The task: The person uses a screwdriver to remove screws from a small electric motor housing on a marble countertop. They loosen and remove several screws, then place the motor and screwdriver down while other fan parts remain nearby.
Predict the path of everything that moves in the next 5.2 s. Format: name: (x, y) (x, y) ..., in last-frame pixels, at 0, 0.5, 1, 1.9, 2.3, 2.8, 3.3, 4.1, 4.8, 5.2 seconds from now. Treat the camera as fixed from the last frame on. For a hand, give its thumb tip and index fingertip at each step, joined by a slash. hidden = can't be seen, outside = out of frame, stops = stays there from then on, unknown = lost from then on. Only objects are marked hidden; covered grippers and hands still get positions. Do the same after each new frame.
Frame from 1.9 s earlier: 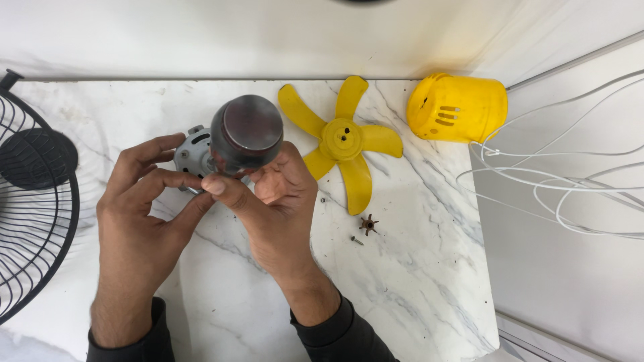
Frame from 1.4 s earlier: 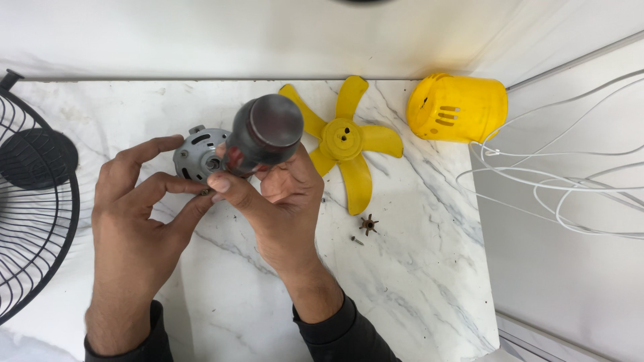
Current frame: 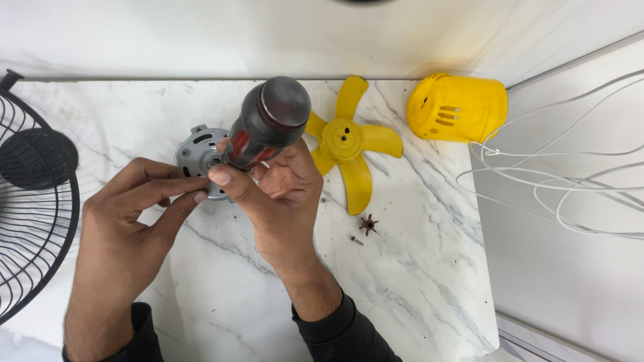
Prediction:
red and black screwdriver: (254, 140) (246, 143) (260, 138) (282, 109) (271, 113) (265, 117) (261, 117) (255, 117) stops
left hand: (202, 199)/(202, 174) (198, 201)/(193, 187) (203, 200)/(200, 188) (185, 187)/(186, 181) (193, 185)/(192, 176) (190, 188)/(191, 182) (193, 194)/(191, 183) (190, 192)/(186, 184) (186, 194)/(177, 177) (169, 189)/(171, 178)
right hand: (219, 175)/(243, 152) (211, 182)/(237, 159) (226, 173)/(249, 153) (262, 142)/(274, 127) (262, 133)/(264, 130) (258, 136)/(258, 132) (256, 137)/(255, 133) (248, 137)/(250, 136) stops

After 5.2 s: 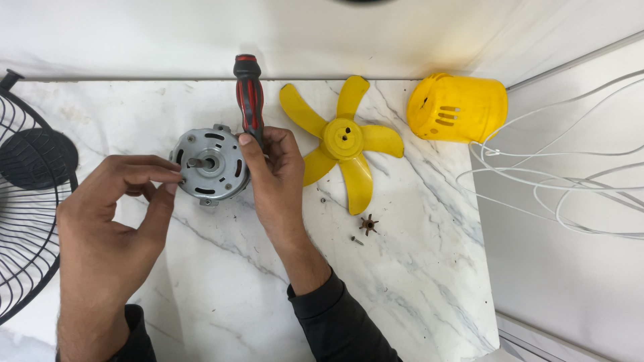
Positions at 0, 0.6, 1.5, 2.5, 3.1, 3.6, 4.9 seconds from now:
red and black screwdriver: (252, 117) (253, 116) (252, 115) (252, 116) (259, 115) (280, 106) (298, 106)
left hand: (166, 189)/(168, 178) (177, 187)/(167, 176) (177, 188)/(175, 187) (175, 185)/(162, 182) (157, 170)/(143, 169) (193, 176)/(174, 146) (242, 208)/(178, 141)
right hand: (243, 138)/(249, 137) (244, 137)/(251, 136) (244, 137)/(249, 135) (245, 138)/(248, 138) (253, 137)/(254, 133) (266, 136)/(274, 118) (282, 132)/(288, 116)

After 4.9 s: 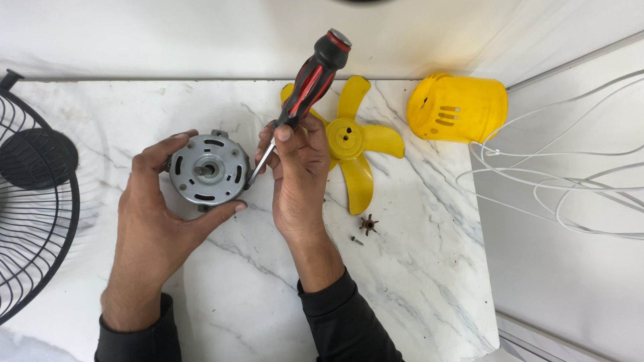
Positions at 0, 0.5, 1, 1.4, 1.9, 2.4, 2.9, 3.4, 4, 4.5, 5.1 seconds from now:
grey electric motor: (210, 170) (210, 168) (209, 168) (214, 179) (226, 189) (224, 189) (225, 190) (225, 191) (224, 194) (220, 196) (218, 195)
red and black screwdriver: (298, 106) (298, 106) (299, 104) (314, 106) (302, 117) (298, 134) (289, 136) (275, 142) (252, 140) (259, 149) (252, 145)
left hand: (242, 207)/(178, 140) (237, 203)/(187, 148) (236, 202)/(184, 147) (235, 217)/(187, 156) (239, 233)/(206, 160) (227, 220)/(209, 161) (196, 174)/(209, 154) (199, 173)/(211, 145) (205, 172)/(210, 160) (205, 179)/(200, 158) (194, 181)/(194, 165)
right hand: (282, 132)/(288, 115) (281, 130)/(287, 115) (285, 130)/(288, 114) (300, 131)/(295, 104) (270, 143)/(279, 107) (264, 160)/(277, 120) (254, 161)/(264, 125) (240, 170)/(250, 144) (227, 171)/(263, 140) (219, 181)/(241, 150) (216, 180)/(237, 150)

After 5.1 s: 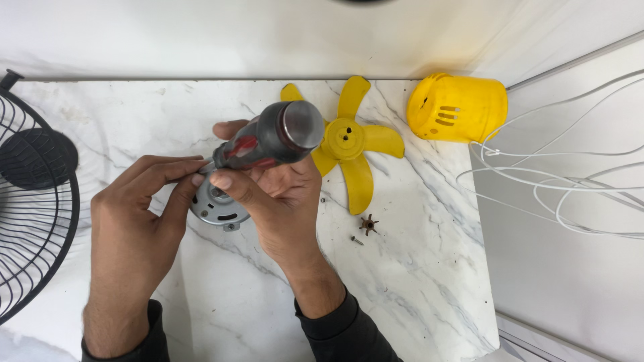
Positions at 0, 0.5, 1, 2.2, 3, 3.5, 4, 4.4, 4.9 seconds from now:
red and black screwdriver: (256, 145) (252, 151) (302, 136) (254, 143) (271, 150) (271, 152) (273, 151) (293, 148) (285, 142)
right hand: (220, 180)/(241, 149) (219, 180)/(232, 156) (262, 158)/(281, 134) (238, 151)/(254, 130) (241, 150)/(262, 133) (242, 151)/(263, 134) (244, 148)/(267, 129) (272, 140)/(287, 125) (251, 144)/(283, 111)

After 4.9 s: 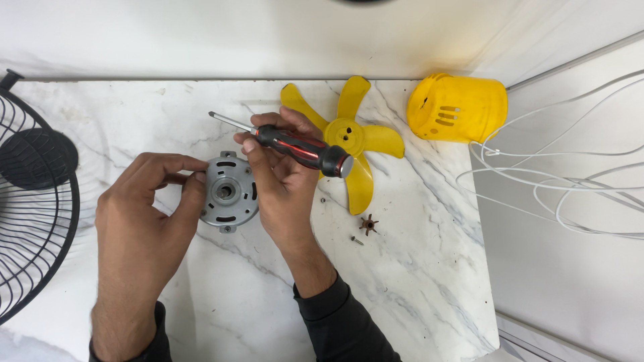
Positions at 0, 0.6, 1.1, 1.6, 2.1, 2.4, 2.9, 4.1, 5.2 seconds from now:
grey electric motor: (227, 192) (222, 192) (217, 192) (214, 190) (193, 161) (176, 150) (184, 152) stops
red and black screwdriver: (282, 142) (271, 149) (265, 155) (269, 159) (325, 147) (312, 149) (278, 156) (406, 148) (395, 149)
left hand: (199, 178)/(202, 168) (194, 174)/(195, 173) (194, 169)/(172, 177) (242, 247)/(209, 158) (220, 199)/(164, 132) (207, 185)/(128, 116) (172, 201)/(110, 186) (339, 230)/(346, 217) (328, 210)/(328, 195)
right hand: (248, 143)/(280, 110) (241, 147)/(264, 113) (234, 151)/(257, 120) (243, 152)/(270, 125) (312, 133)/(324, 112) (280, 140)/(306, 114) (239, 151)/(261, 120) (381, 130)/(381, 127) (372, 130)/(364, 129)

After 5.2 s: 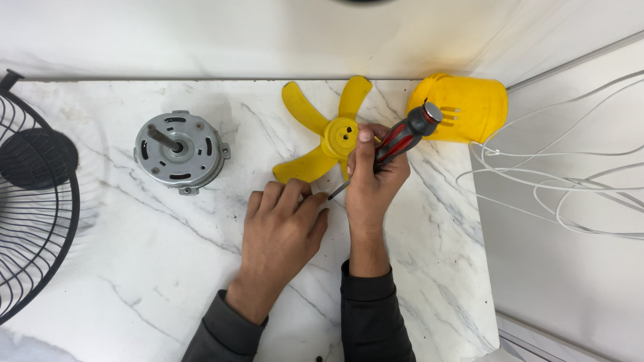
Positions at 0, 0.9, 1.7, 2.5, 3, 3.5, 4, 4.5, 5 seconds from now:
red and black screwdriver: (388, 150) (368, 154) (343, 160) (340, 160) (339, 153) (349, 152) (322, 156) (264, 170) (260, 179)
small metal screw: (328, 198) (275, 181) (247, 175) (246, 169) (246, 169) (241, 172) (257, 183) hidden hidden
left hand: (322, 212)/(323, 196) (272, 185)/(274, 182) (238, 177)/(248, 170) (240, 177)/(242, 163) (239, 174)/(250, 169) (230, 172)/(249, 175) (257, 188)/(260, 180) (276, 203)/(269, 191) (236, 191)/(232, 187)
right hand: (365, 131)/(357, 130) (379, 131)/(356, 127) (336, 140)/(328, 138) (333, 141)/(326, 135) (333, 141)/(330, 107) (362, 133)/(348, 104) (306, 144)/(309, 112) (242, 172)/(279, 107) (243, 171)/(259, 125)

